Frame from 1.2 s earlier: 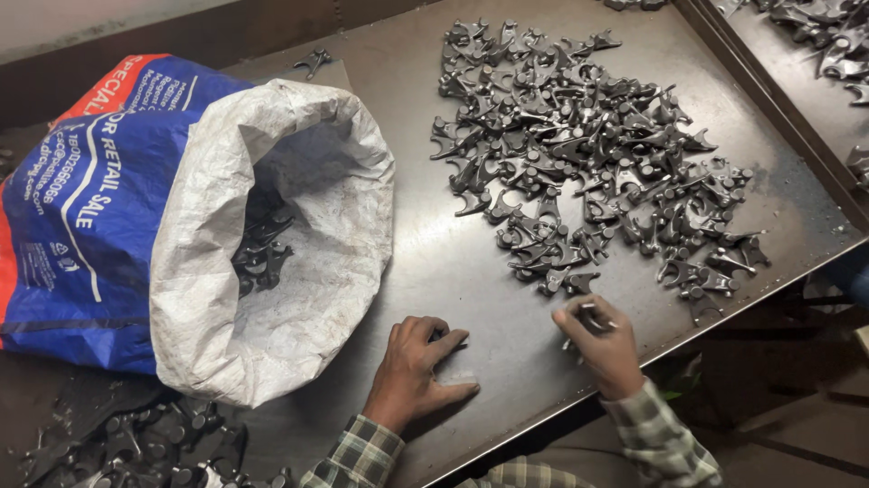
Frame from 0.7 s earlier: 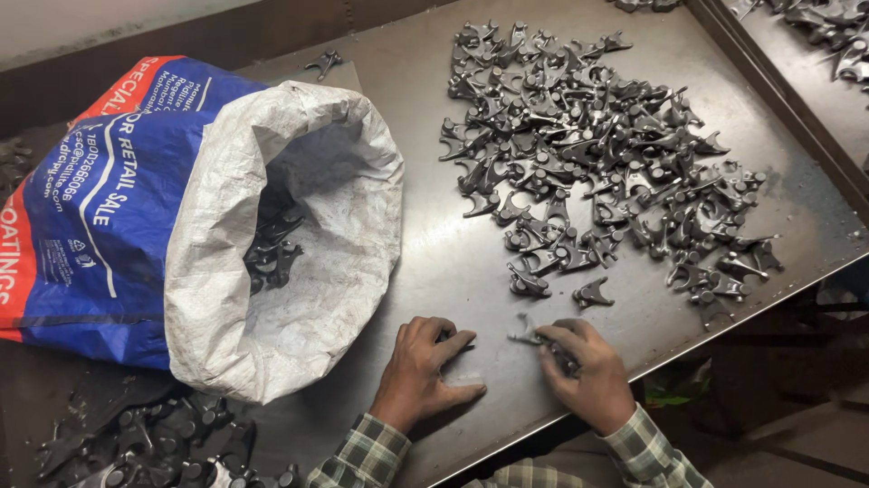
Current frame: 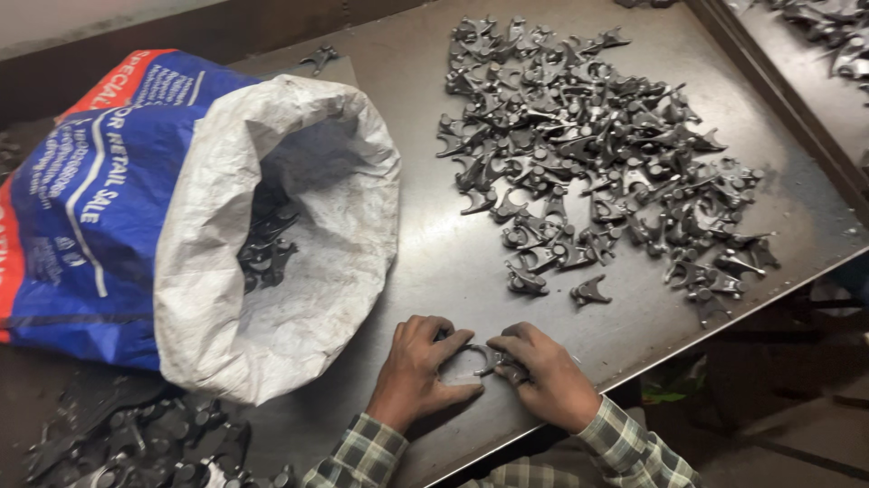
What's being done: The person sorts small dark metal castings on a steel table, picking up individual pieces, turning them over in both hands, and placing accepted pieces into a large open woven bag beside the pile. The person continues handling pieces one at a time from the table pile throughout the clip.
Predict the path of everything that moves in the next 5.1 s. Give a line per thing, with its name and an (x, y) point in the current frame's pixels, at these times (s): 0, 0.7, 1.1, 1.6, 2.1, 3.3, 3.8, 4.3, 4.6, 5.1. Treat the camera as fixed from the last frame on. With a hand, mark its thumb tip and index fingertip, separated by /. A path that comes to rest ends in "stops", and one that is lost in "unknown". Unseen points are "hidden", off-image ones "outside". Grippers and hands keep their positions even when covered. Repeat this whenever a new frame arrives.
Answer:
dark metal fork casting: (588, 291) (596, 299) (531, 354) (491, 359) (613, 342) hidden hidden hidden hidden hidden
dark metal fork casting: (525, 281) (525, 281) (525, 281) (525, 281) (525, 281) (533, 281) (522, 338) (487, 354) hidden hidden
dark metal fork casting: hidden hidden hidden hidden hidden hidden (529, 287) (529, 287) (525, 287) (530, 318)
left hand: (475, 392)/(466, 337) (475, 392)/(465, 338) (476, 391)/(467, 337) (477, 390)/(467, 335) (479, 384)/(469, 331) (479, 383)/(469, 331) (477, 385)/(467, 331) (477, 387)/(466, 332) (477, 388)/(465, 333) (442, 355)/(457, 331)
right hand: (504, 370)/(494, 341) (583, 312)/(584, 284) (538, 363)/(539, 335) (496, 366)/(495, 339) (637, 323)/(617, 303) (534, 292)/(539, 268) (526, 355)/(526, 324) (495, 364)/(493, 339) (514, 313)/(520, 284) (517, 343)/(526, 322)

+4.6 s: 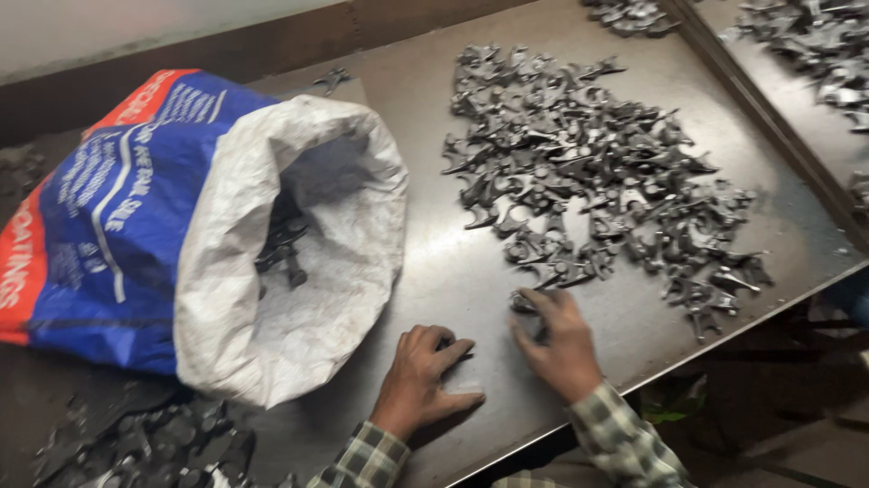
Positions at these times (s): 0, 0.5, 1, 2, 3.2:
dark metal fork casting: (525, 302) (530, 332) (510, 362) (578, 328) hidden
dark metal fork casting: hidden hidden (547, 274) (547, 274) (588, 331)
left hand: (477, 401)/(466, 346) (442, 369)/(457, 345) (474, 400)/(466, 346) stops
right hand: (515, 327)/(520, 299) (517, 357)/(526, 336) (515, 370)/(514, 344) (556, 325)/(552, 308) (569, 337)/(565, 316)

